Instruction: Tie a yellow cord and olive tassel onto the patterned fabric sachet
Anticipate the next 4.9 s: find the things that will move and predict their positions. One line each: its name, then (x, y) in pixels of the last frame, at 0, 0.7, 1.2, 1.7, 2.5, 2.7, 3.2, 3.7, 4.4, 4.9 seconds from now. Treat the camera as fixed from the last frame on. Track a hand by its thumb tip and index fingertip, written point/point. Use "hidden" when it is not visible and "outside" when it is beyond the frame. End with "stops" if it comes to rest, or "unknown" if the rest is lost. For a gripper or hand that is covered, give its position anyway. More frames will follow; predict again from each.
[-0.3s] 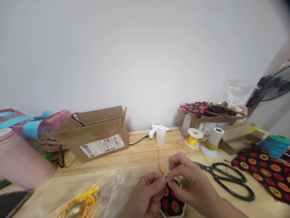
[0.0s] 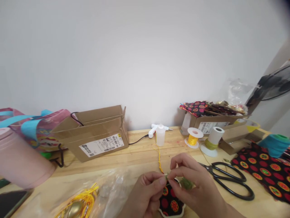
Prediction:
left hand: (166, 178)/(165, 182) (166, 179)/(164, 178) (167, 176)/(165, 177) (166, 175)/(165, 181) (166, 176)/(165, 180) (165, 175)/(162, 181) (163, 175)/(159, 185) (166, 176)/(167, 185) (167, 176)/(167, 188) (166, 179)/(165, 188)
right hand: (174, 176)/(169, 181) (175, 176)/(172, 181) (175, 177)/(170, 180) (175, 173)/(171, 179) (174, 174)/(171, 179) (174, 173)/(171, 178) (171, 178)/(163, 180) (166, 183)/(164, 183) (170, 186)/(166, 188) (169, 176)/(167, 180)

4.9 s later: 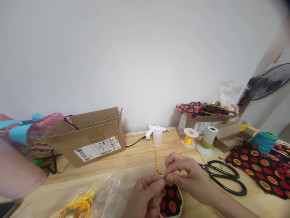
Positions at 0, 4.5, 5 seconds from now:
teal thread spool: (264, 142) (225, 140) (217, 138)
right hand: (166, 177)/(164, 181) (228, 131)/(229, 128) (225, 135)/(229, 129)

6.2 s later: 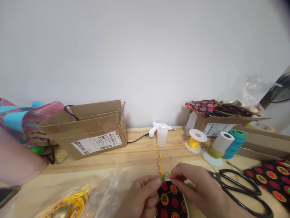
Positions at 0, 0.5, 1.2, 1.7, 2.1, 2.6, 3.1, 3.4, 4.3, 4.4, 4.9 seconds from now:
olive green tassel: (163, 178) (166, 181) (168, 181) (168, 184) (167, 185) (168, 184) (166, 181) (166, 181) (166, 184) (167, 186) (169, 190)
left hand: (161, 178)/(161, 187) (164, 180)/(164, 187) (166, 180)/(163, 185) (166, 181)/(164, 190) (166, 183)/(164, 194) (168, 182)/(165, 191) (164, 178)/(163, 188) (165, 178)/(163, 189) (164, 180)/(156, 193) (167, 184)/(158, 195) (168, 188)/(161, 198)
right hand: (176, 177)/(174, 183) (176, 183)/(175, 184) (177, 184)/(177, 187) (173, 185)/(178, 185) (172, 196)/(179, 182) (171, 189)/(180, 181) (175, 183)/(176, 185) (176, 180)/(173, 183) (180, 184)/(176, 188) (178, 185)/(175, 189) (181, 182)/(178, 189)

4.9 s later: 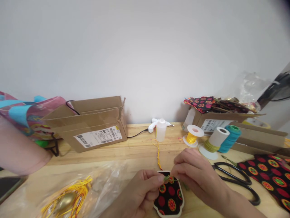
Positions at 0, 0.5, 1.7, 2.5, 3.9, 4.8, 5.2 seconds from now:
olive green tassel: (166, 179) (166, 177) (161, 170) (167, 183) (168, 184) (167, 179) (167, 179)
left hand: (165, 177)/(159, 185) (165, 174)/(158, 186) (159, 170)/(149, 179) (162, 180)/(150, 187) (165, 184)/(157, 189) (167, 179)/(161, 189) (165, 178)/(162, 185)
right hand: (177, 171)/(174, 177) (177, 169)/(173, 176) (177, 167)/(171, 171) (178, 180)/(176, 185) (178, 178)/(176, 184) (177, 175)/(173, 183) (178, 176)/(173, 181)

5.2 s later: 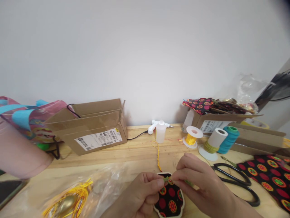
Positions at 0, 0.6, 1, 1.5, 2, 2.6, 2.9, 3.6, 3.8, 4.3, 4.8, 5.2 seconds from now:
olive green tassel: (166, 180) (166, 183) (166, 181) (166, 180) (165, 177) (163, 175) stops
left hand: (165, 180)/(162, 187) (165, 182)/(161, 188) (164, 180)/(160, 188) (165, 181)/(161, 187) (167, 176)/(164, 181) (166, 176)/(160, 175) (167, 176)/(161, 175) (164, 172)/(162, 175) (165, 174)/(161, 174) (163, 173)/(160, 174) (166, 175)/(161, 174) (165, 175)/(161, 174)
right hand: (177, 178)/(172, 183) (178, 177)/(173, 184) (178, 178)/(174, 184) (177, 179)/(173, 188) (177, 176)/(172, 184) (175, 173)/(170, 179) (175, 174)/(169, 179) (175, 171)/(171, 177) (176, 172)/(170, 177) (178, 173)/(172, 177) (177, 174)/(171, 178) (177, 175)/(172, 182)

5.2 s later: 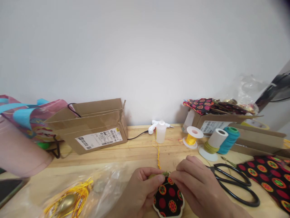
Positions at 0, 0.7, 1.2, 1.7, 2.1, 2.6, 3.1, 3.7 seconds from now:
olive green tassel: (163, 174) (160, 174) (158, 175) (157, 174) (157, 174) (158, 175) (161, 174) (163, 175)
left hand: (166, 175)/(161, 174) (167, 172)/(164, 173) (168, 174)/(167, 173) (165, 174)/(165, 173) (167, 174)/(165, 174) (165, 173)/(165, 173) (167, 173)/(164, 174) (165, 173)/(161, 175)

